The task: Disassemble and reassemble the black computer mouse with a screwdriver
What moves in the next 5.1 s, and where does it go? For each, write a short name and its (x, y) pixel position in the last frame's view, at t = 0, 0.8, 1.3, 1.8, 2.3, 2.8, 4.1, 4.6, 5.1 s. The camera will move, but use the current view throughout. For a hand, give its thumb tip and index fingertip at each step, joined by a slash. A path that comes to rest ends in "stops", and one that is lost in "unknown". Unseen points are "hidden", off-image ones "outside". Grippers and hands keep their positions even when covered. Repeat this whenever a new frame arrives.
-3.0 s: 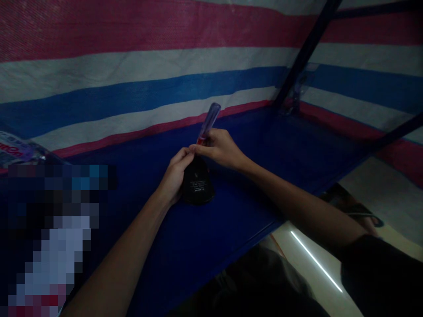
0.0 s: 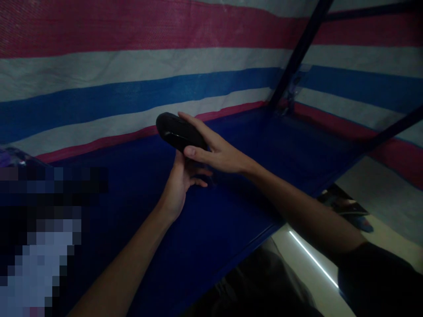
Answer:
black mouse top shell: (181, 130) (183, 148) (180, 158) (181, 159) (221, 141) (223, 145) stops
black mouse base: (180, 141) (180, 161) (176, 169) (179, 172) (188, 164) (193, 178) (197, 203) stops
orange and green mouse circuit board: hidden hidden hidden hidden (183, 162) hidden (195, 153) (193, 161) (189, 155)
left hand: (181, 144)/(202, 146) (155, 143)/(185, 141) (152, 150)/(177, 147) (156, 150)/(174, 144) (170, 150)/(177, 149) (179, 153)/(190, 157) (201, 158)/(188, 139) (186, 149)/(188, 160) (195, 154)/(192, 149)
right hand: (181, 147)/(171, 115) (182, 160)/(177, 141) (182, 176)/(173, 154) (187, 172)/(175, 153) (215, 144)/(219, 134) (173, 172)/(180, 165) (190, 144)/(192, 145) (189, 159)/(186, 152) (192, 155)/(187, 146)

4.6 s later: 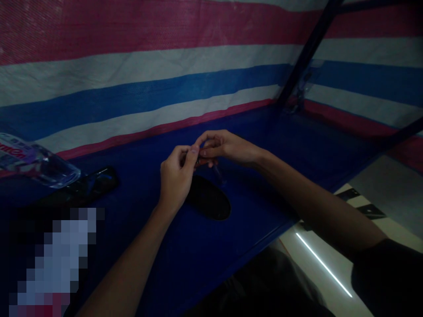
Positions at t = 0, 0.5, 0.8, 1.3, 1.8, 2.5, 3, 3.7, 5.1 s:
orange and green mouse circuit board: (203, 158) (199, 153) (200, 156) (201, 154) (199, 156) (199, 161) (198, 159) (194, 155) (197, 191)
left hand: (197, 147)/(198, 158) (205, 152)/(201, 147) (201, 153)/(198, 148) (195, 152)/(197, 145) (190, 151)/(192, 147) (195, 149)/(196, 150) (191, 150)/(197, 151) (187, 143)/(185, 147) (176, 149)/(180, 153)
right hand: (199, 156)/(196, 149) (203, 153)/(197, 144) (200, 156)/(194, 146) (203, 153)/(197, 143) (202, 156)/(203, 156) (199, 160)/(209, 164) (201, 160)/(202, 161) (198, 162)/(200, 160) (196, 188)/(204, 187)

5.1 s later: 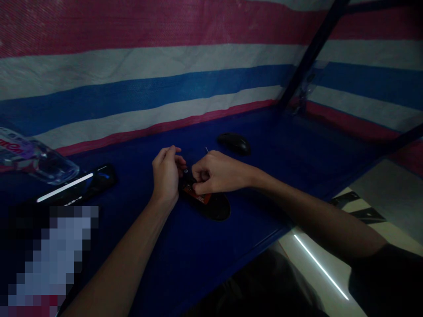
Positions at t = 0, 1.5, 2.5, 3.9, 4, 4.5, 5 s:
left hand: (177, 148)/(180, 152) (189, 157)/(194, 159) (188, 161)/(194, 156) (185, 156)/(187, 153) stops
right hand: (195, 188)/(204, 187) (207, 176)/(206, 174) (204, 186)/(202, 177) (200, 185)/(201, 178) (200, 185)/(200, 178) (198, 184)/(199, 175) (202, 186)/(201, 179)

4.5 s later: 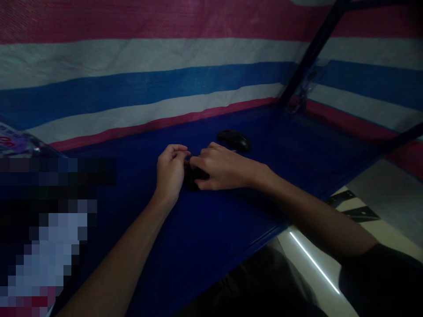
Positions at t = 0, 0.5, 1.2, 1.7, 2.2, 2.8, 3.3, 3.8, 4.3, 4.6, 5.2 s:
black mouse top shell: (234, 140) (234, 140) (230, 133) (204, 174) (201, 173) (200, 162) (196, 157) stops
black mouse base: (194, 181) (194, 181) (194, 181) (194, 181) (194, 181) (198, 175) (196, 168) stops
left hand: (185, 153)/(187, 150) (186, 153)/(188, 151) (183, 154)/(186, 147) (170, 147)/(171, 140) (176, 148)/(178, 143) (185, 146)/(188, 148) (177, 147)/(184, 147) (179, 147)/(187, 147) (175, 146)/(184, 147) (167, 145)/(181, 146) (169, 145)/(182, 146)
right hand: (196, 181)/(197, 172) (200, 183)/(199, 176) (226, 141)/(224, 129) (217, 188)/(199, 173) (210, 188)/(196, 171) (196, 179)/(186, 156) (198, 132)/(200, 146) (198, 133)/(203, 148) (197, 134)/(197, 147) (198, 132)/(198, 145) (199, 129)/(198, 143)

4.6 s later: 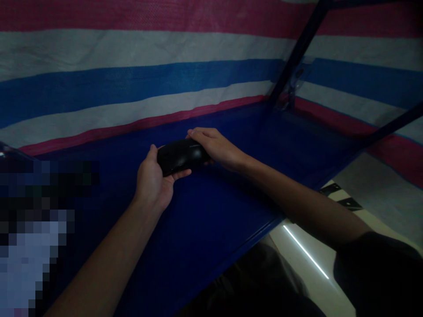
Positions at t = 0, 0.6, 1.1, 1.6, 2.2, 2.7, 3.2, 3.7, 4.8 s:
black mouse base: (182, 167) (184, 168) (184, 169) (185, 168) (185, 168) (188, 162) (185, 165) (190, 163) (165, 164)
left hand: (154, 145)/(169, 146) (156, 145)/(170, 146) (160, 143)/(173, 145) (161, 144)/(171, 145) (160, 147)/(174, 147) (154, 138)/(173, 142) (162, 147)/(175, 145) (172, 138)/(183, 143) (158, 136)/(157, 139)
right hand: (186, 131)/(187, 144) (187, 128)/(187, 143) (188, 132)/(187, 144) (189, 130)/(185, 139) (186, 127)/(185, 143) (191, 127)/(186, 140) (182, 148)/(175, 145) (190, 124)/(184, 143) (187, 158)/(183, 157)

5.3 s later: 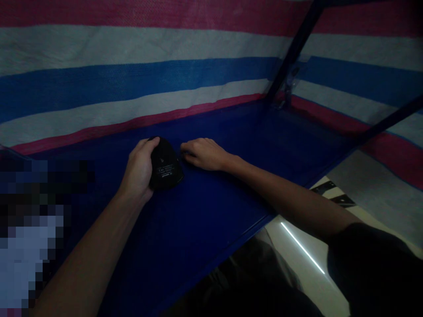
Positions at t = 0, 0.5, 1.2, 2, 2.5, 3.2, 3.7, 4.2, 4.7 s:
black mouse base: (164, 165) (162, 164) (175, 172) (182, 172) (183, 176) (184, 175) (183, 176) (183, 176) (185, 178)
left hand: (161, 139)/(160, 141) (158, 140)/(157, 143) (169, 139)/(176, 147) (168, 138)/(179, 148) (174, 140)/(182, 152) (177, 141)/(183, 151) (179, 143)/(185, 149) stops
right hand: (186, 155)/(183, 157) (182, 159)/(179, 159) (175, 149)/(176, 152) (181, 146)/(181, 149) (178, 147)/(182, 147) stops

